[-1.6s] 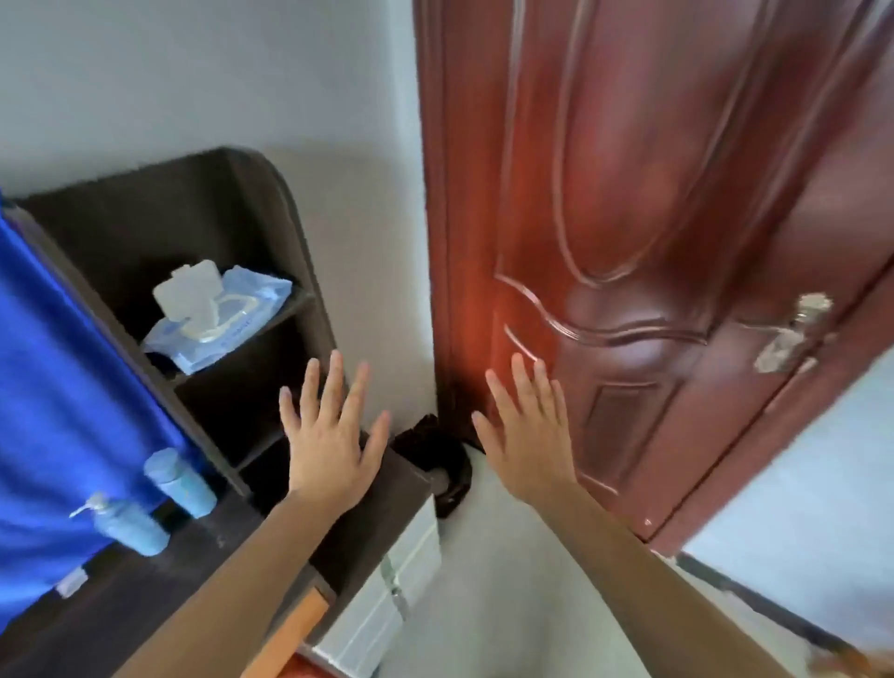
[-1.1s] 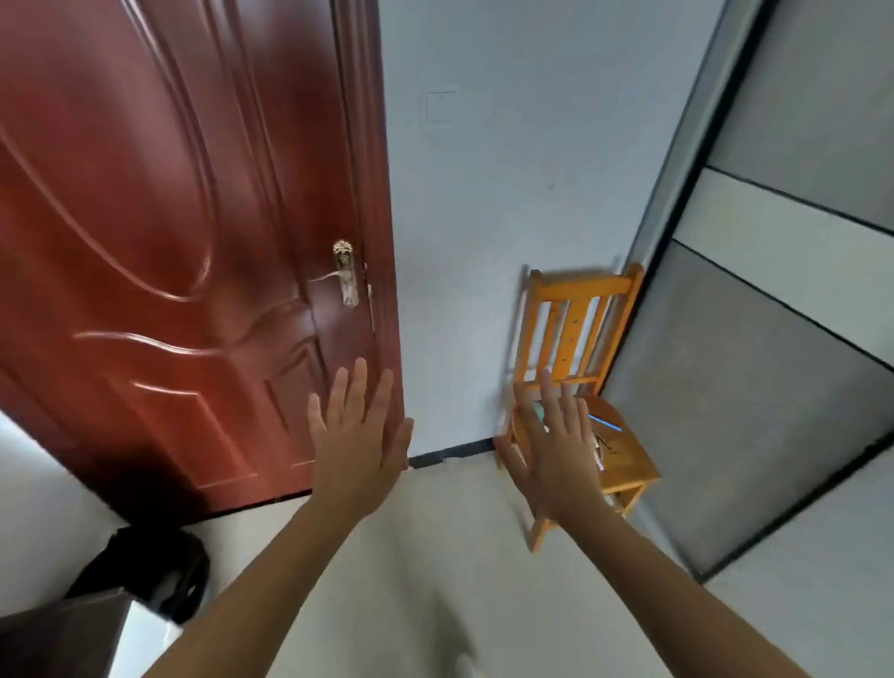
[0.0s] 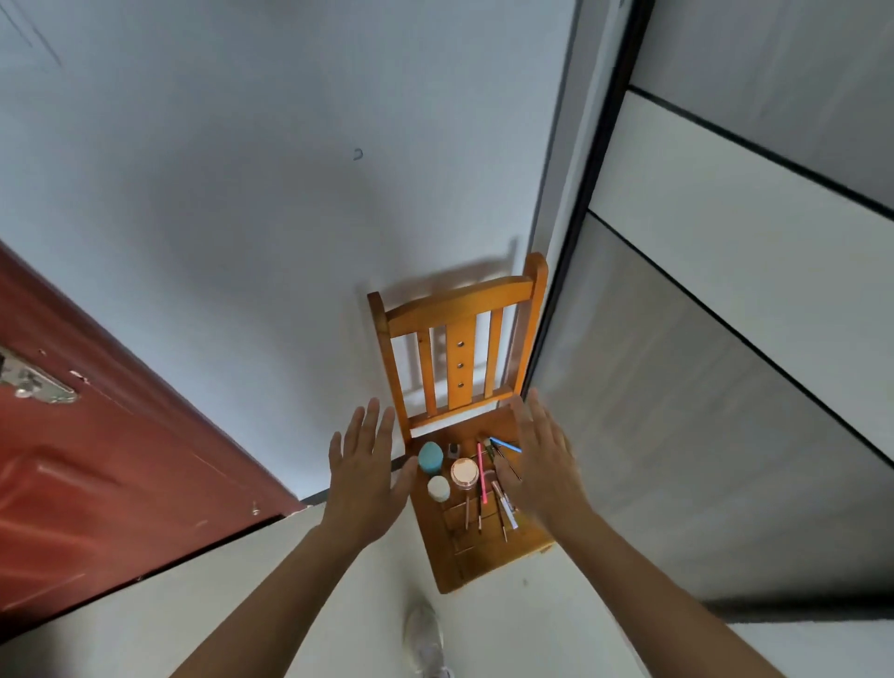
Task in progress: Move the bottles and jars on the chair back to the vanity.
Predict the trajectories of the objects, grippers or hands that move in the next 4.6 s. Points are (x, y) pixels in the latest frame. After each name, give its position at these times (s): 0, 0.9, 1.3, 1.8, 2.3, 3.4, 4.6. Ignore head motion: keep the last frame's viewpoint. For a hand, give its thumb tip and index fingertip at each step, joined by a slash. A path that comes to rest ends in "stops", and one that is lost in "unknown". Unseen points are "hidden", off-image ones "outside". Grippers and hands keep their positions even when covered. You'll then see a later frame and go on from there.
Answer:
small white jar: (439, 488) (439, 488) (439, 485) (339, 449) outside hidden hidden
round jar with rose-gold lid: (464, 472) (464, 472) (465, 471) (421, 410) outside hidden hidden
left hand: (418, 450)/(391, 404) (456, 489)/(425, 474) (453, 486)/(431, 474) (364, 442)/(316, 435) unknown
right hand: (488, 454)/(516, 391) (466, 483)/(470, 445) (462, 489)/(465, 457) (415, 436)/(412, 389) outside unknown

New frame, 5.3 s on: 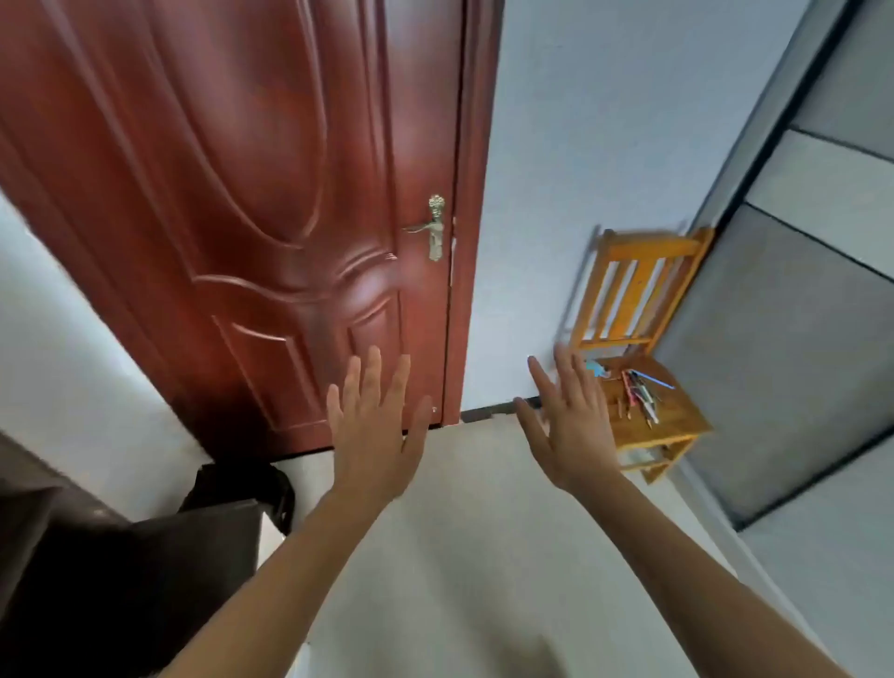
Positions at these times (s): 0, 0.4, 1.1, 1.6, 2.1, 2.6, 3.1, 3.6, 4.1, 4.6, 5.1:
teal egg-shaped jar: (595, 369) (595, 369) (595, 369) (595, 369) (595, 369) (594, 360) (614, 268) (566, 262) (412, 623) outside outside
small clear square jar with black center: (604, 371) (604, 371) (604, 371) (604, 371) (604, 371) (618, 360) (650, 259) (588, 231) (421, 454) outside outside
left hand: (421, 398)/(403, 362) (670, 346)/(648, 312) (661, 270)/(646, 256) (634, 299)/(616, 293) (603, 374)/(588, 355) (605, 362)/(589, 352) (628, 272)/(602, 255) (580, 264)/(547, 248) (438, 576)/(361, 638) outside outside
right hand: (523, 400)/(534, 359) (740, 363)/(741, 340) (708, 274)/(712, 271) (660, 314)/(659, 301) (609, 376)/(609, 360) (616, 363)/(616, 359) (646, 264)/(642, 261) (585, 244)/(577, 232) (430, 469)/(397, 451) outside outside

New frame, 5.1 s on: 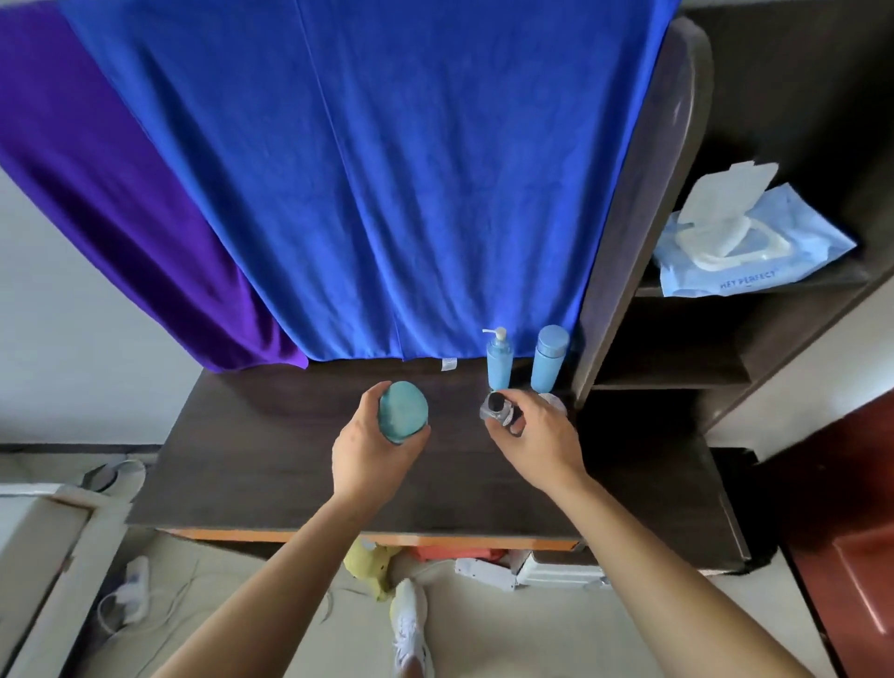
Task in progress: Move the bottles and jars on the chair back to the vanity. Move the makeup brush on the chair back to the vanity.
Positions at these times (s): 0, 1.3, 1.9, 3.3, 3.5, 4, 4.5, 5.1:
teal egg-shaped jar: (402, 411) (422, 372) stops
small clear square jar with black center: (496, 407) (463, 381) stops
left hand: (429, 424)/(389, 384) (416, 348)/(414, 315) outside unknown
right hand: (487, 413)/(495, 396) (499, 380)/(516, 361) outside unknown

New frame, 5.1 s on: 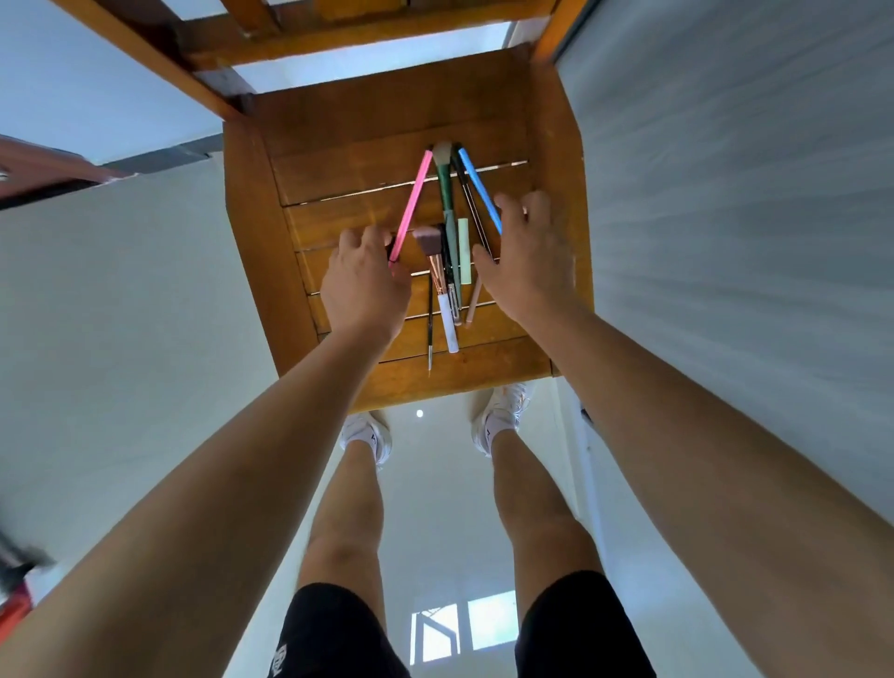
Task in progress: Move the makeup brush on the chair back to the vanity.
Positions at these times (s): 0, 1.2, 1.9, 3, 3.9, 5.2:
pink pen and thin black brush: (411, 208) (361, 196) hidden hidden outside hidden
blue pen and black pencil: (483, 196) (519, 221) hidden hidden outside hidden
left hand: (396, 257)/(386, 230) (334, 225)/(327, 205) unknown
right hand: (476, 239)/(501, 194) (501, 227)/(512, 221) unknown

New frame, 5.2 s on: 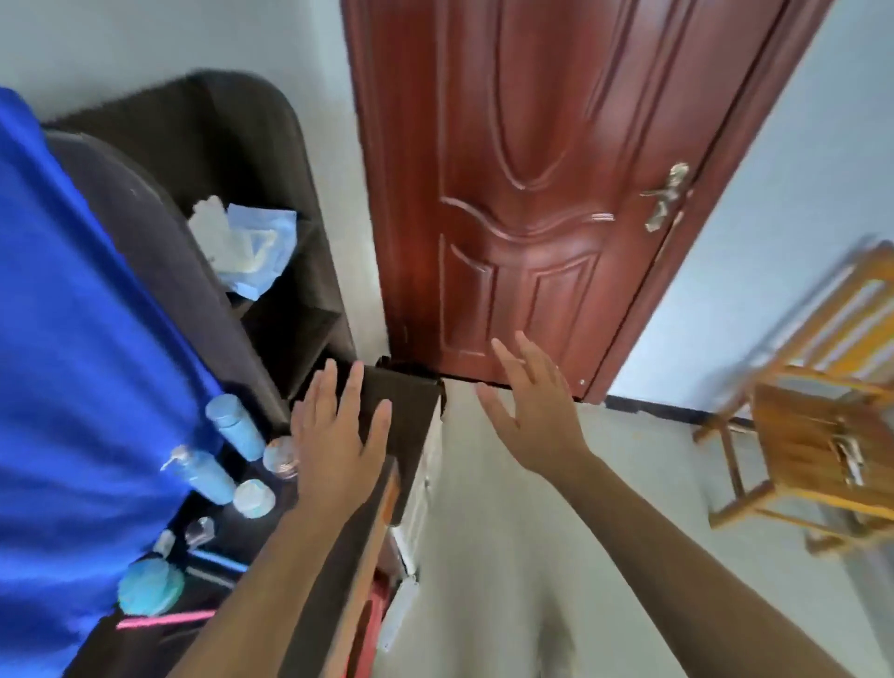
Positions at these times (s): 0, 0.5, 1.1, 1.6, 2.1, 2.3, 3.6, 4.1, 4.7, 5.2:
rose-gold and white makeup brush with slim pencil: (848, 463) (848, 463) (848, 463) (848, 463) (848, 463) (848, 463) (818, 425) (855, 350) (879, 287) (835, 592)
green makeup brush and pale green tube: (854, 452) (854, 452) (854, 452) (854, 452) (854, 452) (854, 452) (850, 433) outside outside (779, 450)
left hand: (382, 404)/(357, 369) (837, 390)/(797, 348) outside outside outside/(871, 410) (874, 453)/(834, 440) (820, 423)/(810, 423) (861, 351)/(852, 353) (886, 302)/(882, 299) (864, 649)/(857, 634)
right hand: (484, 383)/(496, 343) outside outside outside outside outside (857, 440)/(858, 443) outside outside (794, 468)/(783, 462)

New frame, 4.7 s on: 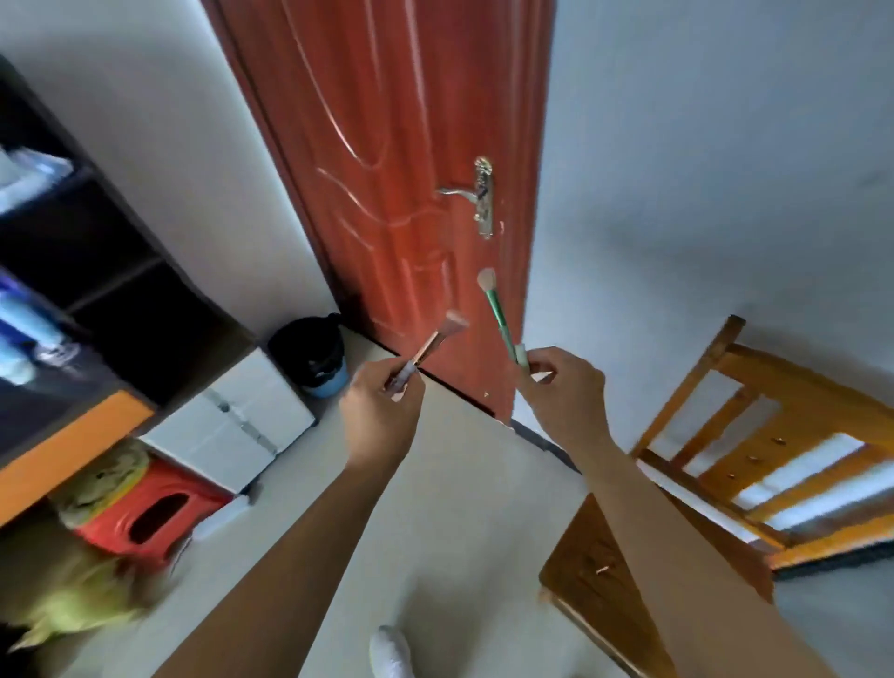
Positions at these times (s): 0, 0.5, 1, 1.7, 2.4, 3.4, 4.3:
rose-gold and white makeup brush with slim pencil: (422, 354) outside outside outside outside hidden hidden
green makeup brush and pale green tube: (507, 335) outside outside outside outside outside hidden
left hand: (412, 375)/(415, 369) outside outside outside outside outside (363, 476)/(401, 426)
right hand: (512, 356)/(513, 367) outside outside outside outside outside (433, 605)/(505, 612)

